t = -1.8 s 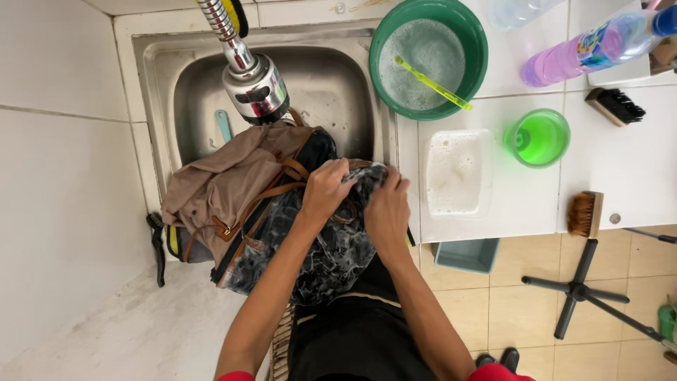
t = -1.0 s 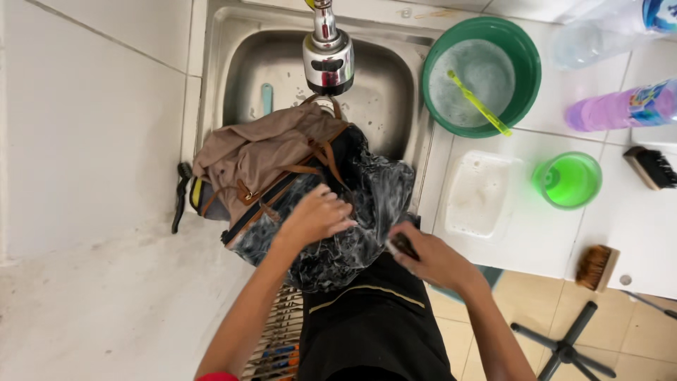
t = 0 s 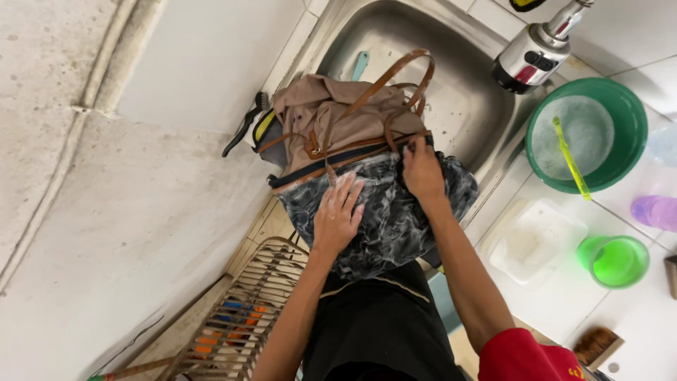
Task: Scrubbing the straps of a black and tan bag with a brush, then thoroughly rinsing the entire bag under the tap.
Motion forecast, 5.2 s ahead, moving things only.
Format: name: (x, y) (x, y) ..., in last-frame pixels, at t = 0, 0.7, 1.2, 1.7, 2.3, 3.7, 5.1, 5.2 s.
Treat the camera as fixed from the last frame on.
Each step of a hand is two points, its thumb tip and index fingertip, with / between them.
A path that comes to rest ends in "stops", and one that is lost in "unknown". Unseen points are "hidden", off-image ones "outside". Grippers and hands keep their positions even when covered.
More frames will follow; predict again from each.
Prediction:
black and tan bag with brown straps: (365, 175) (360, 170) (365, 179) (360, 207) (358, 208) (375, 202) (369, 186) (370, 189)
small dark scrubbing brush: (413, 148) (450, 173) (481, 194) (443, 249) (426, 232) (540, 241) hidden hidden
left hand: (365, 209)/(366, 185) (433, 248)/(412, 193) (405, 257)/(428, 248) (409, 289)/(422, 281) (430, 319)/(433, 310) (353, 149)/(403, 156) (409, 173)/(417, 158) (410, 178)/(419, 165)
right hand: (403, 149)/(411, 144) (441, 179)/(447, 158) (469, 221)/(485, 197) (432, 281)/(444, 253) (422, 246)/(425, 231) (528, 243)/(557, 225) (415, 229)/(421, 226) (421, 207)/(424, 206)

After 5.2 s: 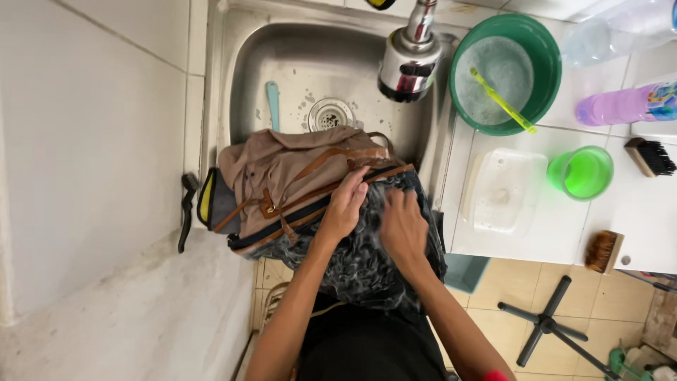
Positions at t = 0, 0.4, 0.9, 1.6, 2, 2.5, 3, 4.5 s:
left hand: (365, 191)/(369, 171) (371, 194)/(375, 173) (390, 213)/(393, 190) (395, 214)/(394, 183) (394, 212)/(392, 184) (383, 212)/(378, 186) (386, 213)/(377, 189) (356, 209)/(354, 189)
right hand: (389, 208)/(392, 206) (399, 212)/(406, 211) (401, 152)/(409, 153) (420, 248)/(424, 248) (414, 224)/(415, 215) (399, 213)/(402, 204) (390, 191)/(400, 186) (355, 201)/(364, 188)

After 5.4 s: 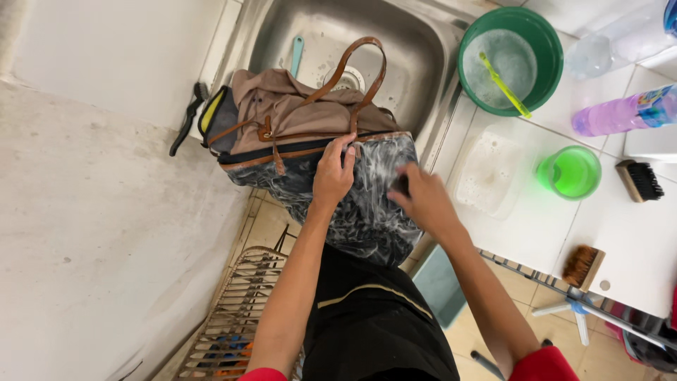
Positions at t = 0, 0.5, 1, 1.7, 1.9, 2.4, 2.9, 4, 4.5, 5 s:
black and tan bag with brown straps: (323, 161) (326, 160) (324, 155) (323, 159) (326, 158) (326, 158) (325, 159) (323, 176) (319, 184) (322, 177)
small dark scrubbing brush: (401, 186) (394, 236) (394, 230) (377, 158) (365, 150) (383, 220) (384, 228) (386, 264) (388, 195) (387, 150)
left hand: (351, 151)/(357, 137) (364, 156)/(367, 154) (362, 156)/(361, 156) (336, 152)/(342, 145) (336, 152)/(343, 147) (342, 152)/(351, 154) (332, 248)/(319, 255) (374, 262)/(392, 262) (371, 260)/(392, 267) (375, 262)/(392, 261)
right hand: (392, 204)/(400, 180) (391, 245)/(382, 236) (384, 242)/(389, 223) (367, 160)/(380, 149) (356, 152)/(367, 142) (372, 234)/(375, 215) (374, 242)/(373, 223) (389, 272)/(375, 258) (393, 209)/(385, 203) (392, 168)/(388, 162)

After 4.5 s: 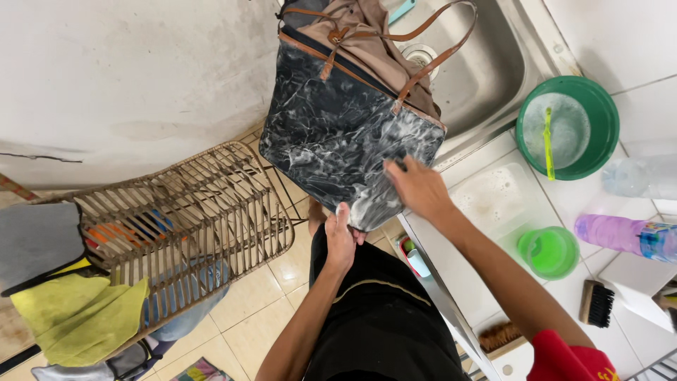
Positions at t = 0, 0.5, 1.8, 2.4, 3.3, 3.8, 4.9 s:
black and tan bag with brown straps: (351, 114) (358, 111) (350, 115) (341, 116) (356, 107) (335, 115) (334, 114)
small dark scrubbing brush: (398, 167) (424, 131) (340, 188) (379, 104) (308, 171) (320, 150) (294, 172)
left hand: (344, 209)/(357, 227) (347, 212)/(360, 223) (330, 199)/(346, 210) (344, 212)/(346, 205) (319, 157)/(318, 157) (309, 192)/(299, 182) (312, 191)/(311, 202)
right hand: (393, 181)/(390, 172) (418, 149)/(417, 143) (340, 200)/(337, 193) (378, 107)/(377, 102) (308, 175)/(305, 166) (315, 158)/(312, 152) (291, 172)/(285, 167)

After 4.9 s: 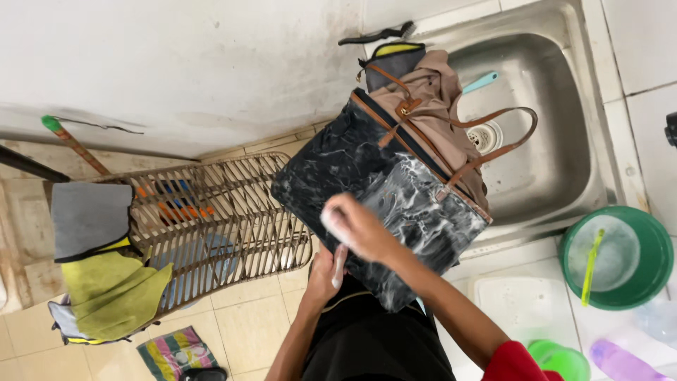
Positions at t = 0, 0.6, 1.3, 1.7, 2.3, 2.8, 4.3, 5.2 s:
black and tan bag with brown straps: (389, 178) (392, 183) (399, 178) (380, 186) (395, 179) (405, 173) (391, 177) (389, 188)
small dark scrubbing brush: (336, 223) (407, 146) (354, 200) (391, 135) (409, 131) (387, 156) (297, 162) (372, 135)
left hand: (349, 248)/(343, 252) (319, 216)/(328, 214) (335, 198)/(340, 182) (332, 238)/(338, 234) (315, 186)/(321, 189) (327, 174)/(336, 190) (311, 212)/(310, 204) (293, 215)/(298, 211)
right hand: (334, 223)/(329, 215) (399, 157)/(401, 149) (351, 196)/(354, 183) (379, 152)/(380, 145) (408, 134)/(411, 126) (392, 149)/(390, 141) (288, 162)/(285, 157) (373, 141)/(362, 143)

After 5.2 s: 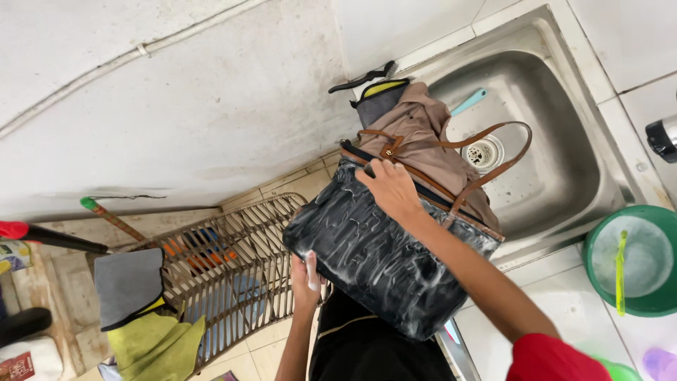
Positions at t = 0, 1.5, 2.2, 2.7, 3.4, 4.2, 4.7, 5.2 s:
black and tan bag with brown straps: (397, 217) (414, 199) (410, 207) (420, 211) (415, 202) stops
small dark scrubbing brush: (371, 171) (561, 328) (347, 162) (365, 184) (442, 210) (430, 210) (490, 246) (555, 318)
left hand: (309, 257)/(313, 251) (366, 280)/(375, 275) (373, 187)/(374, 170) (376, 204)/(379, 185) (369, 194)/(373, 193) (422, 222)/(370, 196) (368, 225)/(368, 229) (352, 267)/(337, 238)
right hand: (373, 176)/(363, 180) (540, 327)/(573, 323) (339, 176)/(344, 157) (356, 194)/(363, 177) (431, 223)/(434, 203) (416, 224)/(419, 203) (473, 255)/(482, 238) (536, 321)/(563, 320)

